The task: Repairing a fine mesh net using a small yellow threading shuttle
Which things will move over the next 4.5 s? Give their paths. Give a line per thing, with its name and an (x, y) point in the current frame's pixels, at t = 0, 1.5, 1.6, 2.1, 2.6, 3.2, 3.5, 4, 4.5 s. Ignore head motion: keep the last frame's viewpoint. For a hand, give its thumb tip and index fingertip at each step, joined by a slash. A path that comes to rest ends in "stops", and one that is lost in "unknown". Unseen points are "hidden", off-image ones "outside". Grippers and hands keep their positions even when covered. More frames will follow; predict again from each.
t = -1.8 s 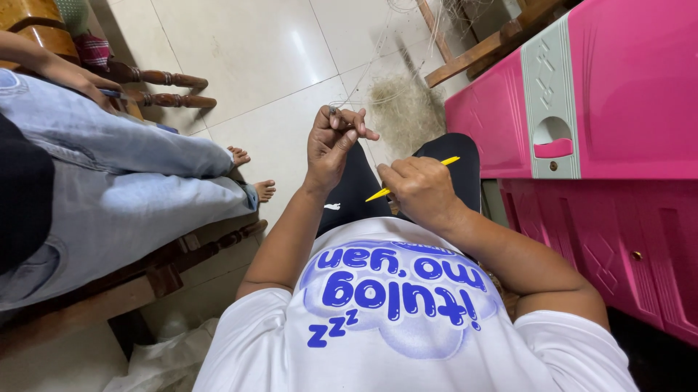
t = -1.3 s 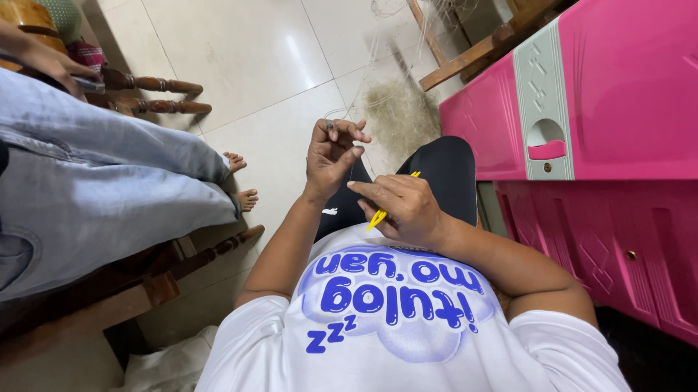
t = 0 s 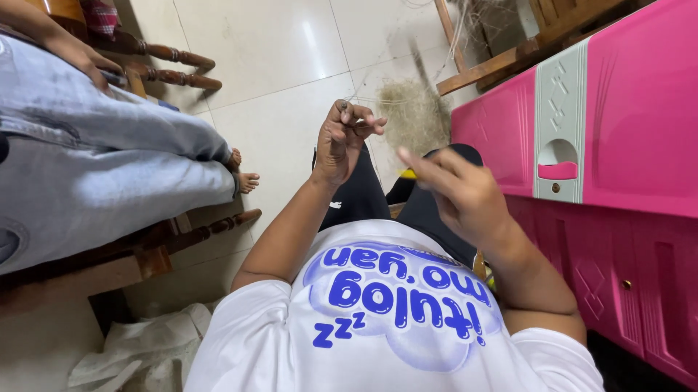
yellow threading shuttle: (412, 174) (428, 128) (428, 133) (413, 159) (393, 171) (396, 232) (424, 183) (405, 221) (385, 215)
left hand: (332, 134)/(346, 119) (348, 177)/(357, 136) (342, 180)/(358, 141) (328, 189)/(358, 152) (323, 187)/(363, 153) (381, 173)/(363, 144) (367, 143)/(352, 136) (363, 137)/(351, 134) (386, 158)/(356, 143)
right hand: (425, 174)/(404, 163) (407, 134)/(403, 140) (409, 138)/(402, 145) (392, 170)/(386, 170) (375, 185)/(369, 177) (370, 271)/(375, 274) (408, 179)/(421, 150) (369, 219)/(355, 213) (346, 227)/(325, 209)

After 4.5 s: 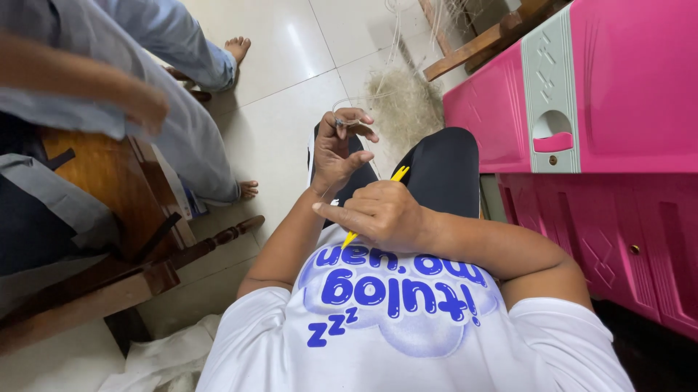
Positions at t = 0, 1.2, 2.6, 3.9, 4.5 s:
yellow threading shuttle: (376, 207) (417, 120) (414, 161) (420, 184) (402, 195)
left hand: (373, 151)/(342, 138) (366, 129)/(353, 132) (358, 115)/(342, 120) (323, 101)/(335, 105) (364, 93)/(368, 88)
right hand: (338, 224)/(316, 207) (381, 130)/(381, 128) (405, 164)/(400, 150) (385, 195)/(383, 189) (366, 210)/(363, 204)

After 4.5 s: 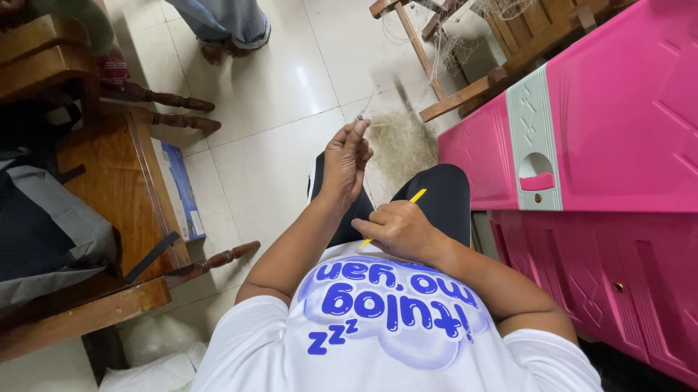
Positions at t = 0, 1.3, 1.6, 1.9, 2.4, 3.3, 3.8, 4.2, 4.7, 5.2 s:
yellow threading shuttle: (394, 218) (407, 227) (401, 227) (413, 219) (427, 197) (436, 188) (437, 187) (438, 182) (421, 187) (406, 151)
fine mesh net with white cord: (397, 133) hidden (434, 123) (426, 139) (398, 131) (392, 133) (389, 130) (385, 134) (390, 131) (392, 125)
right hand: (360, 231)/(358, 225) (376, 242)/(371, 237) (370, 240)/(367, 236) (378, 234)/(380, 228) (396, 207)/(395, 200) (407, 194)/(403, 188) (406, 191)/(403, 186) (407, 184)/(403, 179) (393, 175)/(388, 170) (373, 145)/(377, 144)

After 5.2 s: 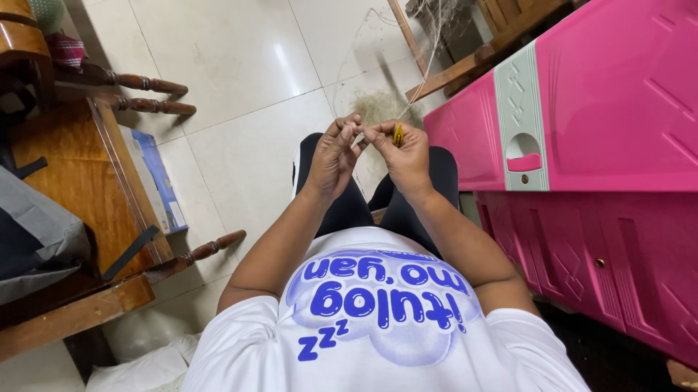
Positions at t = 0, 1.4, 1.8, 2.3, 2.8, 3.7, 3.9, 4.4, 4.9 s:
yellow threading shuttle: (398, 135) (397, 134) (396, 139) (403, 143) (394, 168) (393, 163) (396, 157) (382, 171) (384, 178)
left hand: (349, 125)/(350, 128) (340, 118)/(347, 119) (350, 120)/(352, 124) (330, 116)/(339, 125) (311, 114)/(324, 121) (345, 135)/(348, 142) (338, 141)/(343, 145) (324, 145)/(333, 150) (326, 142)/(332, 152)
right hand: (363, 129)/(367, 128) (367, 129)/(368, 124) (373, 133)/(373, 129) (382, 132)/(381, 128) (367, 148)/(366, 145) (369, 144)/(375, 137) (371, 135)/(379, 118) (358, 155)/(355, 139) (361, 165)/(357, 144)

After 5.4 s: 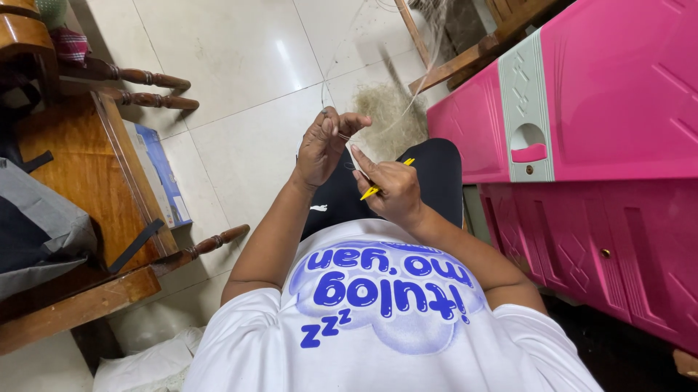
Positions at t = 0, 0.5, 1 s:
yellow threading shuttle: (387, 180) (372, 200) (404, 142)
fine mesh net with white cord: (387, 111) (386, 109) (380, 95)
right hand: (358, 173)/(351, 150) (353, 209)/(343, 177) (384, 136)/(372, 123)

